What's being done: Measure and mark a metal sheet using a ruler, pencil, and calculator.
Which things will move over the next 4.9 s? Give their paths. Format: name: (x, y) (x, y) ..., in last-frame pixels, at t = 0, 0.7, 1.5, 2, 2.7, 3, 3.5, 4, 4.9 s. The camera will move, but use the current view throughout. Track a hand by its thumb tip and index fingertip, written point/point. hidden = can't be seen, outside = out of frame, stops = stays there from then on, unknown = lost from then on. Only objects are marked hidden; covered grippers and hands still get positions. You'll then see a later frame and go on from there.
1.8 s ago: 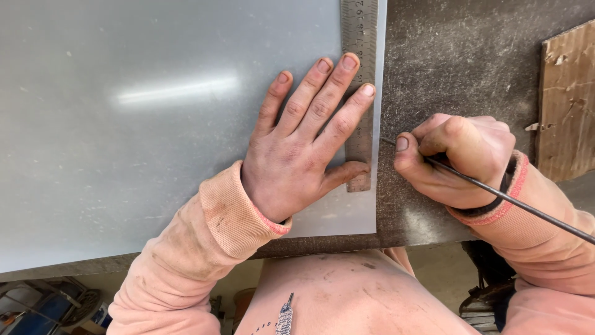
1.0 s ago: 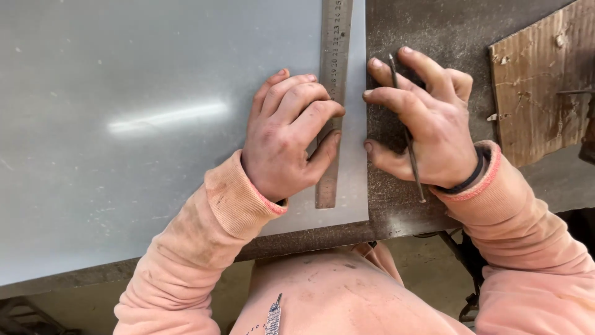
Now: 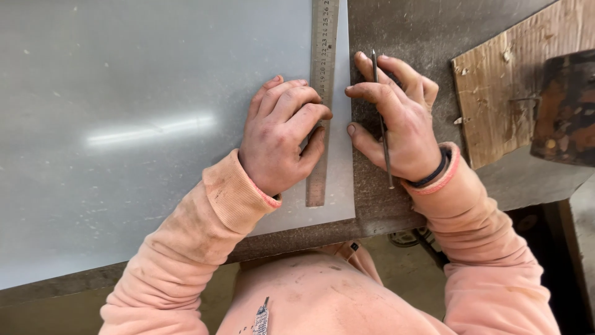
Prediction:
short steel ruler: (322, 86) (322, 86) (314, 94) (314, 98) (316, 97) (316, 97) (315, 96) (315, 100) (322, 93)
thin metal scriber: (382, 119) (464, 120) (446, 140) (435, 143) (434, 144) (431, 143) (382, 115) (380, 117) (375, 175)
left hand: (319, 132)/(325, 115) (319, 132)/(324, 118) (328, 159)/(333, 131) (327, 159)/(333, 130) (329, 160)/(334, 132) (329, 159)/(335, 131) (329, 159)/(337, 127) (328, 160)/(339, 125) (333, 161)/(339, 130)
right hand: (352, 127)/(352, 88) (422, 104)/(387, 80) (363, 132)/(381, 131) (358, 133)/(377, 131) (358, 132)/(377, 132) (364, 124)/(384, 119) (354, 125)/(356, 100) (359, 128)/(357, 108) (360, 169)/(370, 151)

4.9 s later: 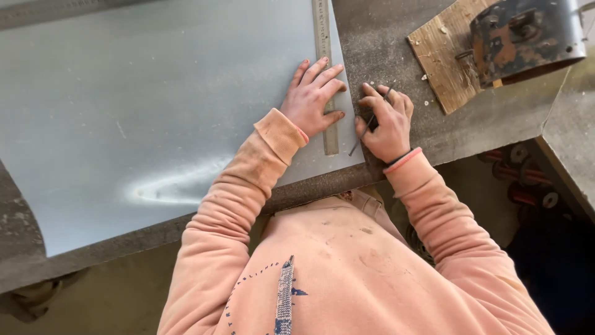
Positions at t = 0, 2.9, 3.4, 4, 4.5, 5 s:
short steel ruler: (324, 54) outside stops
thin metal scriber: (370, 121) hidden hidden (396, 82) (415, 75) (445, 56)
left hand: (339, 117)/(340, 93) (56, 214)/(8, 199) (55, 236)/(26, 225) (49, 237)/(21, 238) (53, 233)/(33, 235) (50, 235)/(33, 234)

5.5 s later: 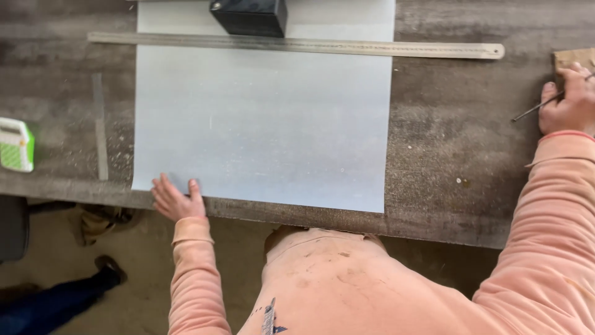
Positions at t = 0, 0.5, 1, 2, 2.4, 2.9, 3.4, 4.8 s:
thin metal scriber: (550, 100) (423, 87) (415, 120) (399, 184) (383, 192) (389, 214) (394, 216) (428, 210)
long steel ruler: (297, 45) (298, 63) (314, 89) (253, 150) (231, 174) (228, 184) (229, 183) (282, 184)
left hand: (193, 180)/(160, 174) (200, 178)/(169, 174) (150, 171)/(121, 170) (188, 159)/(165, 140) (171, 167)/(144, 157) (166, 169)/(134, 164) stops
right hand: (545, 95)/(548, 82) (402, 93)/(415, 65) (477, 155)/(495, 142) (378, 188)/(394, 162) (362, 197)/(375, 169) (370, 212)/(379, 200) (378, 209)/(384, 206) (413, 202)/(415, 193)

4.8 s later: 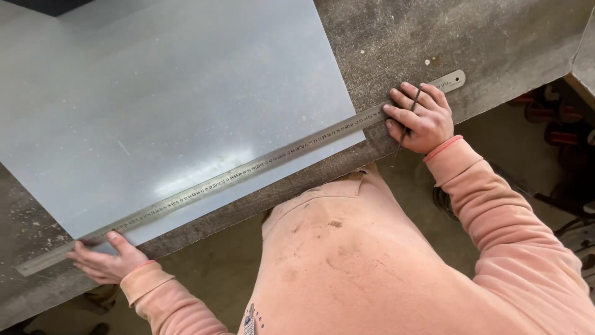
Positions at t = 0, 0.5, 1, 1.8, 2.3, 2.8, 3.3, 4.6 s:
thin metal scriber: (409, 118) (407, 111) (407, 103) (408, 100) (411, 104) (424, 127) (422, 126) (416, 125)
long steel ruler: (246, 170) (253, 164) (255, 161) (258, 160) (257, 165) (234, 176) (230, 179) (229, 179)
left hand: (108, 231)/(75, 243) (108, 229)/(77, 241) (109, 229)/(77, 241) (110, 229)/(78, 241) (114, 234)/(80, 242) (120, 234)/(83, 245) stops
right hand: (390, 117)/(388, 107) (387, 116)/(387, 94) (387, 105)/(386, 89) (387, 104)/(386, 89) (389, 108)/(389, 95) (419, 115)/(413, 117) (413, 110)/(410, 110) (405, 113)/(403, 106)

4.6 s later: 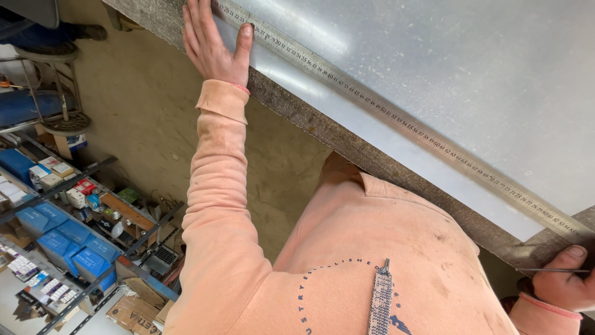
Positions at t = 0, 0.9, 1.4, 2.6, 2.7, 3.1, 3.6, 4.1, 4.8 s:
thin metal scriber: (562, 271) (576, 273) outside outside outside outside outside outside outside
long steel ruler: (386, 112) (383, 107) (375, 94) (315, 67) (318, 67) (318, 64) (316, 68) (321, 67) (330, 70)
left hand: (250, 29)/outside (255, 28)/outside (247, 13)/outside (242, 20)/outside (242, 19)/outside (237, 18)/outside (303, 58)/(245, 17) (306, 58)/(245, 16) (307, 61)/(251, 20)
right hand: (574, 256)/(577, 246) (591, 259)/outside outside outside outside outside outside outside outside

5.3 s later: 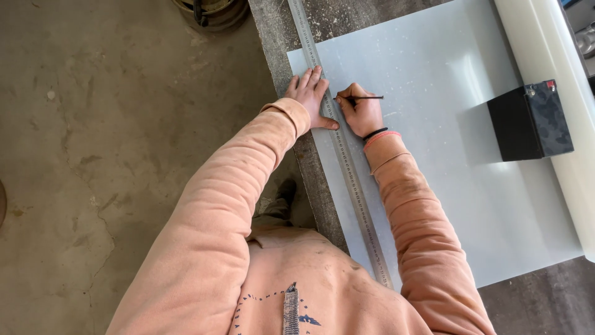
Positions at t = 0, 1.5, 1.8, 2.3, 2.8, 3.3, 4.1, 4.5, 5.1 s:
thin metal scriber: (359, 97) (369, 122) (381, 152) (378, 146) (377, 147) (391, 184) (391, 187) (399, 209) (411, 243)
long steel ruler: (342, 154) (345, 162) (345, 167) (354, 191) (352, 189) (356, 205) (361, 208) (362, 218) (363, 225)
left hand: (335, 128)/(324, 79) (339, 147)/(325, 100) (339, 146)/(325, 99) (352, 179)/(342, 145) (358, 204)/(349, 163) (357, 201)/(348, 163) (370, 251)/(361, 214) stops
right hand: (340, 98)/(343, 97) (346, 115)/(357, 119) (356, 147)/(367, 151) (353, 144)/(364, 147) (352, 144)/(358, 146) (364, 179)/(377, 183) (364, 183)/(372, 185) unknown

